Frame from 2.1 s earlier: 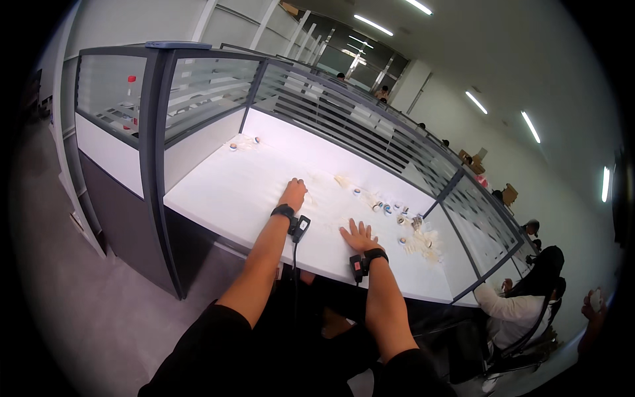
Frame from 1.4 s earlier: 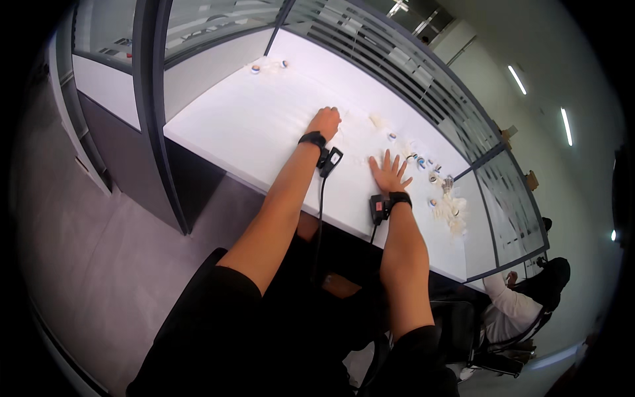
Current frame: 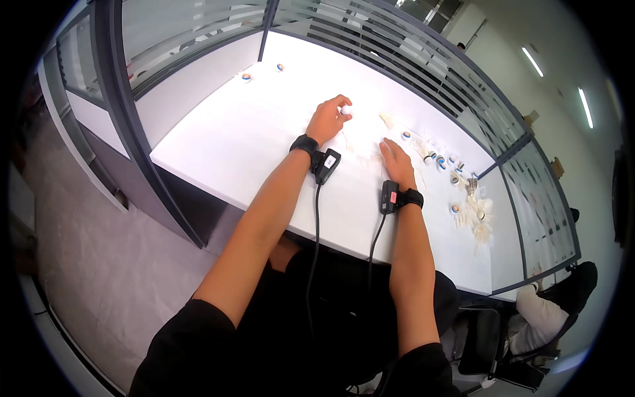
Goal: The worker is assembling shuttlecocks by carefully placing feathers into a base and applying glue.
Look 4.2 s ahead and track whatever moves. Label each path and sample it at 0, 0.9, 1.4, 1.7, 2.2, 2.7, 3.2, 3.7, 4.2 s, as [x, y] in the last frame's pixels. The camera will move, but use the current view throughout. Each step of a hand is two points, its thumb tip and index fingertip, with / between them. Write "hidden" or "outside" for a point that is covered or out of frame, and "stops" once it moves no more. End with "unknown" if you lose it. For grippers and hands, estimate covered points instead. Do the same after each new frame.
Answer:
white shuttlecock base with blue band: [345, 109] [383, 136] [383, 148] [384, 157] [377, 149] [365, 135] [368, 142] stops
left hand: [351, 115]/[348, 104] [386, 139]/[391, 133] [386, 147]/[391, 139] [385, 154]/[386, 149] [382, 151]/[384, 145] [370, 137]/[369, 123] [372, 144]/[372, 135] [375, 143]/[377, 132] [377, 147]/[376, 138]
right hand: [382, 141]/[385, 135] [383, 144]/[390, 131] [385, 154]/[391, 145] [382, 158]/[388, 147] [382, 161]/[389, 149] [399, 166]/[408, 156] [379, 166]/[386, 155] [384, 168]/[385, 160] [385, 169]/[385, 161]

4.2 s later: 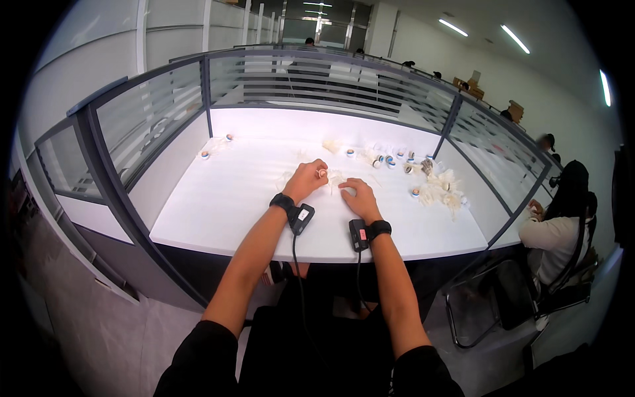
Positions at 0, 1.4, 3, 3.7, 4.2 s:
white shuttlecock base with blue band: [322, 174] [319, 168] [327, 177] [336, 178] [335, 182]
left hand: [326, 174]/[324, 168] [321, 170]/[324, 160] [334, 179]/[330, 170] [341, 183]/[339, 174] [338, 186]/[337, 175]
right hand: [342, 190]/[340, 184] [346, 187]/[346, 184] [352, 177]/[351, 175] [344, 180]/[346, 179] [341, 184]/[340, 185]

